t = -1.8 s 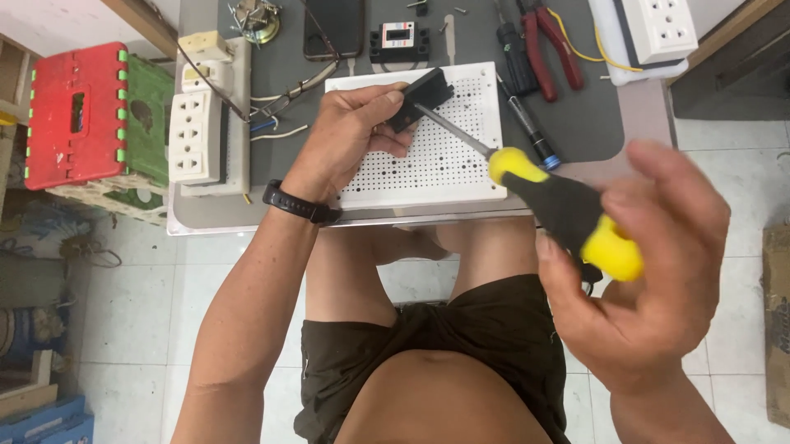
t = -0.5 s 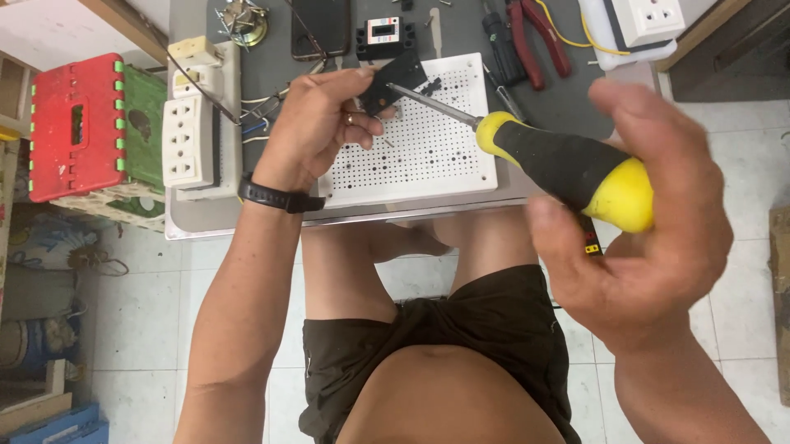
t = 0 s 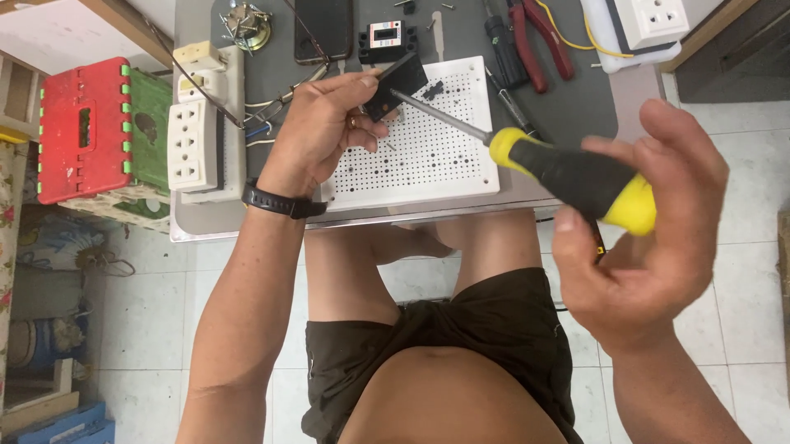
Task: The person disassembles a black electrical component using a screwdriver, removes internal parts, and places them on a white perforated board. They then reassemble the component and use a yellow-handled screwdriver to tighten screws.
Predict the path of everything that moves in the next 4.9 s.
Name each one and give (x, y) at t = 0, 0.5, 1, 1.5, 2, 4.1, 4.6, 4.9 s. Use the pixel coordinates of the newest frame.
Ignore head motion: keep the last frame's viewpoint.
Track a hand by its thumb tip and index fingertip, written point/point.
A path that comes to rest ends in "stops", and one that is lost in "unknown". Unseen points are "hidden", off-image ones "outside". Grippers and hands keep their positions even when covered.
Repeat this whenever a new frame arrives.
yellow and black screwdriver: (555, 168) (550, 195) (532, 185) (543, 183) (611, 156) hidden (592, 135) (592, 135)
black electrical component housing: (395, 85) (406, 86) (395, 78) (400, 73) (390, 75) (355, 69) (383, 89) (436, 130)
metal switch mechanism: hidden hidden hidden hidden hidden (340, 56) (369, 69) (385, 94)
left hand: (375, 83)/(387, 80) (387, 83)/(399, 76) (380, 92)/(387, 74) (386, 76)/(389, 68) (381, 97)/(382, 74) (347, 100)/(345, 72) (370, 110)/(371, 86) (421, 149)/(429, 137)
right hand: (577, 206)/(637, 144) (555, 199)/(599, 172) (542, 196)/(554, 170) (543, 197)/(569, 184) (611, 178)/(631, 164) outside outside (456, 152)/(441, 91)

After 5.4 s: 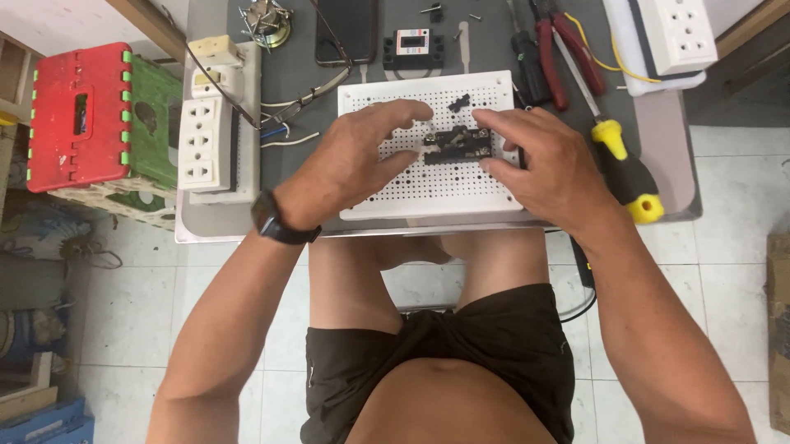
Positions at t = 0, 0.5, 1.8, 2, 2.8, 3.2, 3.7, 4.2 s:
black electrical component housing: (457, 146) (458, 141) (462, 133) (464, 131) (492, 114) (447, 171) (273, 61) (296, 55)
metal switch mechanism: (431, 139) hidden (393, 120) (398, 123) (391, 122) stops
left hand: (408, 150)/(433, 109) (451, 149)/(455, 123) (397, 119)/(413, 101) (394, 122)/(413, 108) (393, 135)/(390, 93) (430, 198)/(422, 156) (279, 67)/(254, 70) (292, 70)/(268, 77)
right hand: (489, 160)/(472, 114) (477, 161)/(474, 112) (487, 152)/(488, 114) (493, 149)/(487, 122) (519, 140)/(534, 89) (481, 191)/(492, 139) (511, 161)/(502, 148) (524, 156)/(511, 149)

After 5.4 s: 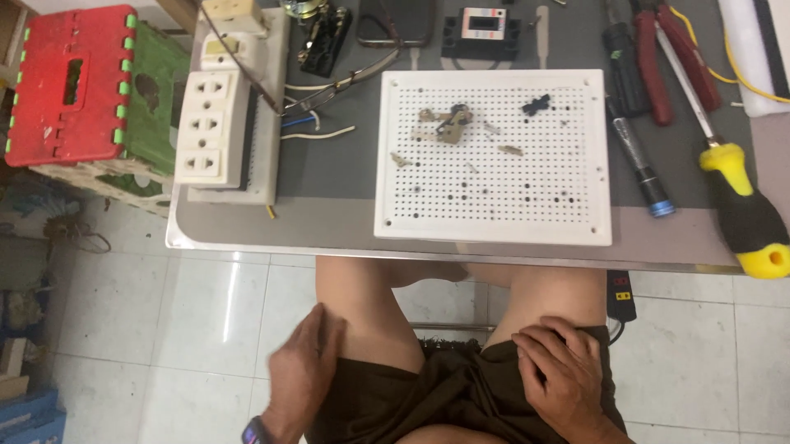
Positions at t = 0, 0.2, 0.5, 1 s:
left hand: (340, 325)/(325, 310) (331, 285)/(333, 283) (398, 171)/(395, 158) (414, 156)/(382, 189)
right hand: (524, 343)/(514, 338) (525, 339)/(516, 338) (530, 346)/(521, 342) (586, 325)/(575, 310)

